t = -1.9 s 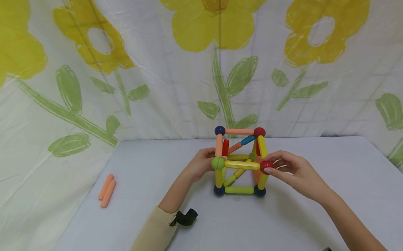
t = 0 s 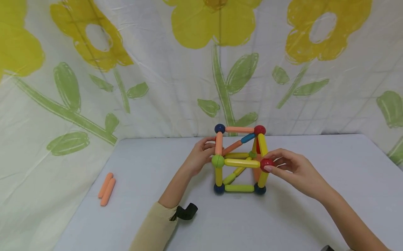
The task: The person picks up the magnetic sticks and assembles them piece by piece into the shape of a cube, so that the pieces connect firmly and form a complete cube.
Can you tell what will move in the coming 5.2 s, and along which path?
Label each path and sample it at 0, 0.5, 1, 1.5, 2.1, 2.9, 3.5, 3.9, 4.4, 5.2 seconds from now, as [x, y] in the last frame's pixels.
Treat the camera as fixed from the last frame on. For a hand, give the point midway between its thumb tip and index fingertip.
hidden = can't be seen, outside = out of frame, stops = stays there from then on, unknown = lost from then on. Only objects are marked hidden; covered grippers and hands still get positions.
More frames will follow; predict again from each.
left hand: [216, 143] [216, 132] [218, 133] [216, 134] [216, 134] [215, 135] [213, 137] [208, 142] [159, 159] [105, 185]

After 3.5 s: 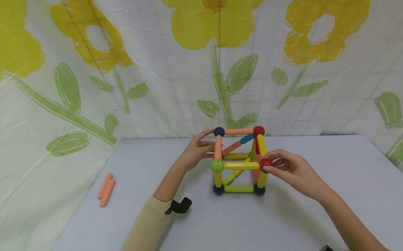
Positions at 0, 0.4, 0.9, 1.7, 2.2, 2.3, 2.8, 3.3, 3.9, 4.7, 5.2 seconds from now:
long peach magnetic stick: [108, 192] [108, 192] [108, 192] [110, 192] [120, 191] [121, 191] [124, 190] [136, 179] [173, 158] [192, 160] [206, 173]
short lime magnetic stick: hidden hidden hidden hidden hidden hidden hidden hidden [305, 176] [304, 175] [301, 160]
left hand: [213, 137] [207, 143] [158, 159] [104, 186] [116, 187] [116, 187] [122, 186] [133, 176] [170, 155] [190, 158] [206, 169]
right hand: [260, 165] [261, 165] [261, 165] [261, 165] [261, 165] [261, 165] [262, 165] [275, 159] [296, 166] [298, 173] [296, 161]

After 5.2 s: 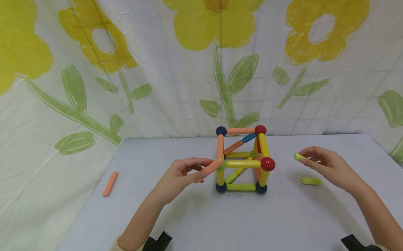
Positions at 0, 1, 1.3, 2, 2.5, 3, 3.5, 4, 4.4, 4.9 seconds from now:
long peach magnetic stick: [208, 170] [227, 186] [231, 190] [234, 195] [231, 203] [227, 194] [235, 193] stops
short lime magnetic stick: [302, 159] [264, 179] [261, 184] [257, 185] [250, 187] [246, 180] [255, 179] [255, 175] stops
left hand: [208, 167] [224, 185] [227, 190] [227, 197] [228, 204] [225, 197] [233, 195] [234, 192] [234, 192] [222, 195]
right hand: [298, 159] [256, 180] [252, 186] [253, 185] [256, 180] [267, 161] stops

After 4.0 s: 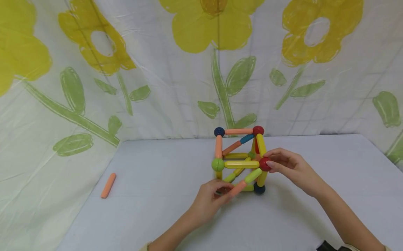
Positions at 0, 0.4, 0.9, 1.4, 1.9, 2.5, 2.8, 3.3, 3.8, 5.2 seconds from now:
long peach magnetic stick: [235, 191] [234, 191] [234, 191] [234, 188] [253, 211] [265, 241] [260, 235] [229, 203] [229, 199] [234, 191]
left hand: [233, 193] [232, 193] [220, 196] [221, 187] [216, 189] [259, 240] [256, 237] [231, 199] [235, 193] [224, 200]

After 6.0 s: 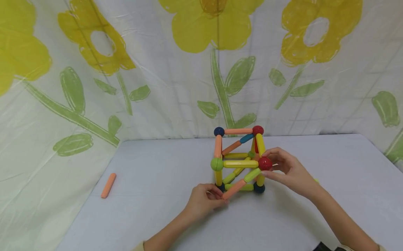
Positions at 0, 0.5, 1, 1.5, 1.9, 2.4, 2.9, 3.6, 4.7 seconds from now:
long peach magnetic stick: [234, 190] [233, 186] [233, 184] [233, 184] [233, 182] [233, 182] [233, 180] [233, 178] [231, 181]
left hand: [223, 201] [221, 197] [220, 194] [220, 194] [218, 187] [222, 185] [222, 184] [220, 182] [201, 178]

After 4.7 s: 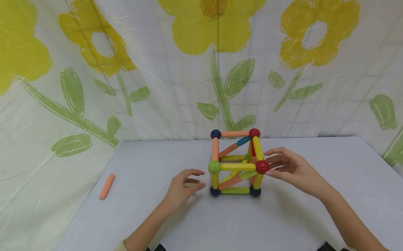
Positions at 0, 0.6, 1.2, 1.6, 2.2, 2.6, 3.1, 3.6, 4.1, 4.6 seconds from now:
long peach magnetic stick: [107, 187] [108, 187] [108, 187] [123, 164] [208, 147] [226, 157] [236, 154] [233, 148] [232, 149] [231, 152]
short lime magnetic stick: [309, 183] [309, 183] [306, 182] [302, 162] [269, 135] [257, 146] [258, 136] [256, 132] [249, 132] [247, 138]
left hand: [200, 179] [119, 166] [107, 181] [125, 157] [211, 148] [232, 159] [232, 159] [212, 146] [223, 154] [226, 157]
right hand: [265, 164] [303, 160] [305, 182] [301, 165] [270, 138] [257, 150] [257, 134] [254, 130] stops

